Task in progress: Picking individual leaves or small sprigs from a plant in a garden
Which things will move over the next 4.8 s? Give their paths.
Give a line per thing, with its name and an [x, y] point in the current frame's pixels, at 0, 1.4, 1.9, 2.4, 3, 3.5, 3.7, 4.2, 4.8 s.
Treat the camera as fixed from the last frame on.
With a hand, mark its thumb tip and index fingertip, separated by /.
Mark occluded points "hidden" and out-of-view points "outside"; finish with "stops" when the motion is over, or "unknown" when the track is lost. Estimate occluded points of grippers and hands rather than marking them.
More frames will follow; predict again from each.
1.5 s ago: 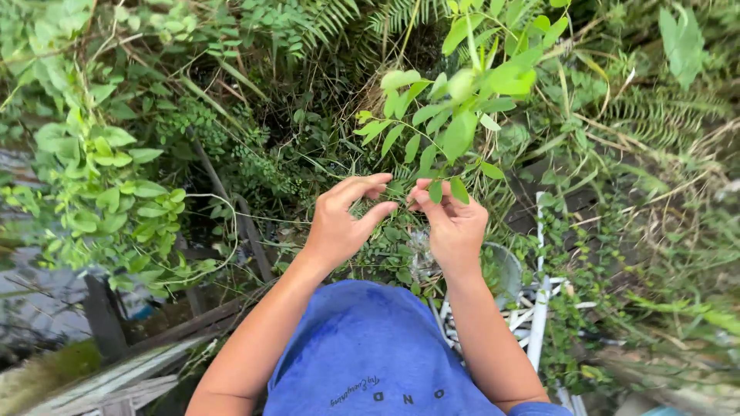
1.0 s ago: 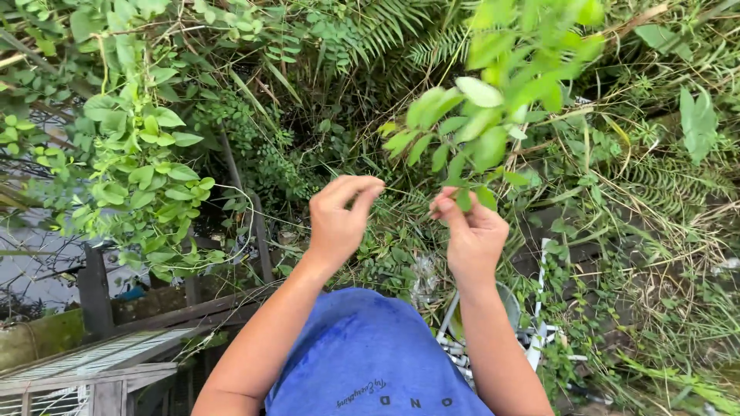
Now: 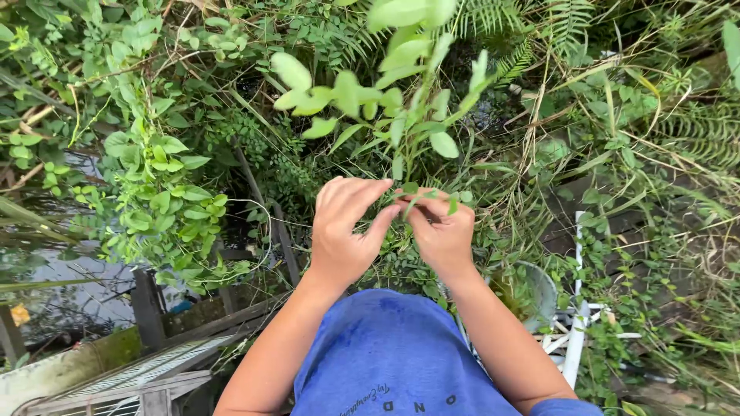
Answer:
leafy green sprig: [402, 98] [385, 98] [401, 94] [363, 117] [367, 102] [296, 122] [307, 106] [324, 110] [294, 117]
left hand: [399, 206]/[393, 184] [396, 210]/[394, 200] [365, 198]/[367, 195] [386, 207]/[385, 201] [365, 200]/[370, 195] [343, 194]/[346, 192] [346, 193]/[348, 192] [355, 199]/[358, 199] [341, 195]/[342, 193]
right hand: [401, 201]/[399, 199] [396, 203]/[397, 205] [397, 200]/[398, 203] [385, 211]/[383, 213] [372, 207]/[375, 190] [401, 191]/[402, 187] [390, 201]/[397, 185] [397, 188]/[395, 179] [415, 179]/[413, 176]

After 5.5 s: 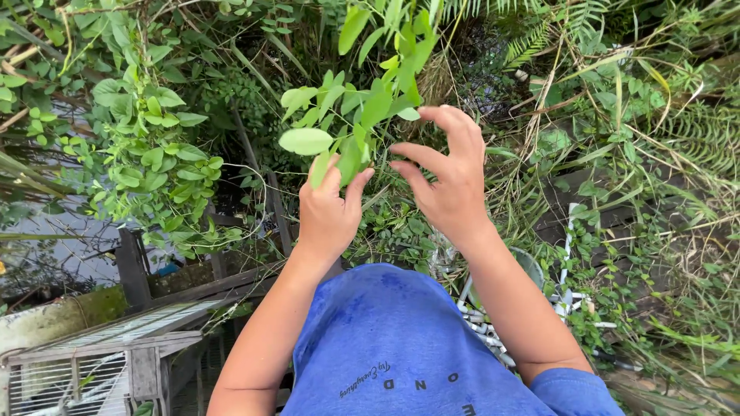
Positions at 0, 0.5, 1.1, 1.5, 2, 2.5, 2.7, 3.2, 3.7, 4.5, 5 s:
leafy green sprig: [370, 98] [358, 89] [344, 94] [340, 93] [338, 93] [348, 99] [354, 99] [357, 100] [358, 103] [414, 90] [508, 43]
left hand: [367, 166]/[366, 164] [359, 164]/[359, 164] [355, 159]/[353, 163] [352, 165]/[349, 163] [352, 166]/[352, 165] [354, 169]/[354, 170] [340, 173]/[350, 172] [353, 170]/[356, 165] [346, 177]/[352, 176] [378, 169]/[384, 166] [379, 160]/[377, 155]
right hand: [391, 157]/[395, 142] [417, 142]/[416, 140] [406, 160]/[428, 116] [431, 136]/[427, 136] [412, 149]/[431, 115] [408, 140]/[407, 141] [428, 127]/[428, 129] [420, 136]/[416, 131] [448, 118]/[447, 124] [401, 154]/[403, 154] [451, 120]/[448, 134]

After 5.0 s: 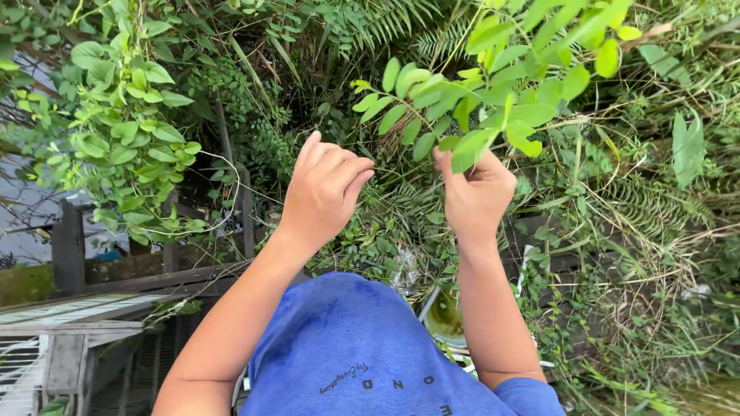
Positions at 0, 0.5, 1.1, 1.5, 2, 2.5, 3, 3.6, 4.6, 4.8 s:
leafy green sprig: [503, 87] [566, 95] [556, 142] [548, 183] [560, 201] [577, 202] [524, 175] [527, 180] [495, 159] [492, 157]
left hand: [372, 170]/[370, 165] [336, 170]/[335, 174] [431, 205]/[435, 187] [453, 226]/[454, 223] [451, 230]/[454, 230] [414, 220]/[413, 219] [420, 201]/[423, 190] [469, 222]/[471, 203] [447, 200]/[448, 196] [444, 199]/[450, 199]
right hand: [444, 144]/[438, 157] [484, 142]/[488, 140] [457, 180]/[467, 182] [463, 213]/[471, 215] [470, 221]/[476, 222] [491, 217]/[495, 219] [484, 214]/[490, 211] [480, 213]/[481, 213] [459, 208]/[461, 206] [459, 206]/[460, 205]

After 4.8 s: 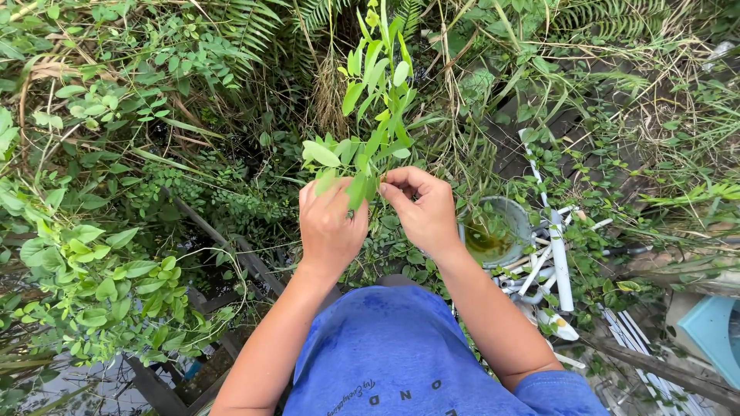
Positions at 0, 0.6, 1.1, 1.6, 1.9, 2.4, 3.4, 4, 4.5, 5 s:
leafy green sprig: [376, 121] [373, 121] [386, 123] [382, 126] [381, 126] [375, 126] [366, 129] [377, 126] [409, 130] [436, 135]
left hand: [359, 189]/[364, 186] [357, 192]/[362, 192] [347, 193]/[335, 178] [352, 188]/[345, 173] [346, 183]/[346, 173] [346, 178]/[351, 174] [343, 185]/[347, 184] [323, 184]/[314, 174] [497, 394]/[442, 346] [541, 367]/[458, 331]
right hand: [380, 184]/[381, 181] [380, 183]/[380, 181] [385, 181]/[384, 180] [382, 187]/[380, 186] [387, 189]/[385, 186] [382, 188]/[382, 184] [381, 192]/[379, 190] [393, 189]/[391, 187] [417, 191]/[417, 187] [439, 192]/[437, 189]

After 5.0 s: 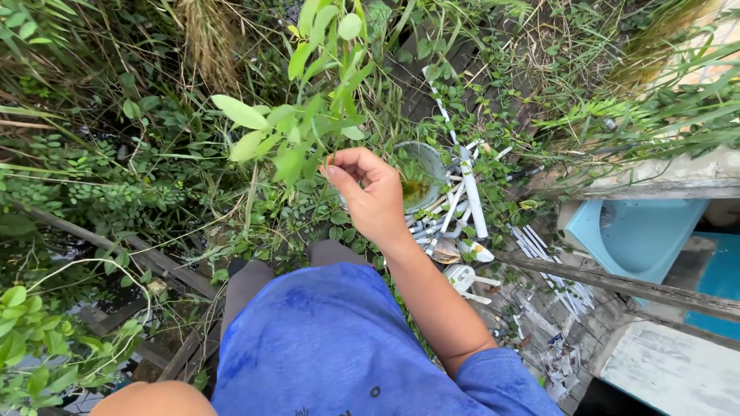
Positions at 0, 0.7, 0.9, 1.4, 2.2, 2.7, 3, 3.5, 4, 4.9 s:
leafy green sprig: [310, 98] [343, 87] [347, 74] [357, 76] [227, 54] [237, 60] [242, 68] [232, 68] [183, 68] [290, 121]
left hand: outside/[325, 403] [280, 244]/[278, 241] [286, 216]/[287, 209] [278, 178]/[282, 173] [258, 177]/[263, 160] [270, 176]/[273, 169] [236, 163]/[244, 162] [287, 197]/[280, 177] [265, 187]/[267, 181] [298, 194]/[296, 196]
right hand: [327, 167]/[325, 164] [334, 163]/[329, 163] [337, 158]/[335, 153] [328, 169]/[329, 168] [282, 176]/[281, 172] [290, 179]/[288, 177] [294, 185]/[295, 183] [285, 190]/[286, 185] [288, 194]/[284, 188] [335, 200]/[339, 194]

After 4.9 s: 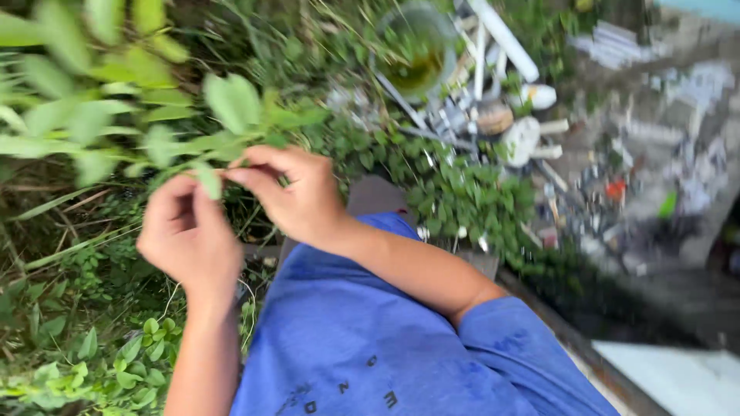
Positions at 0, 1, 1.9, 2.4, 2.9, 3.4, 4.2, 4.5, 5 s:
leafy green sprig: [116, 116] [370, 19] [214, 91] [199, 206] [256, 127] [389, 109] [461, 143] [472, 139] [458, 137]
left hand: [208, 178]/[205, 183] [351, 65]/[346, 68] [286, 136]/[279, 135] [285, 210]/[278, 209] [351, 174]/[350, 171] [402, 176]/[400, 173] [445, 197]/[437, 194] [453, 202]/[448, 198] [441, 213]/[438, 207]
right hand: [230, 171]/[230, 162] [414, 79]/[414, 70] [413, 57]/[406, 53] [356, 105]/[350, 104] [397, 131]/[390, 128] [440, 172]/[437, 163] [461, 225]/[467, 213] [480, 236]/[489, 223] [505, 270]/[505, 258]

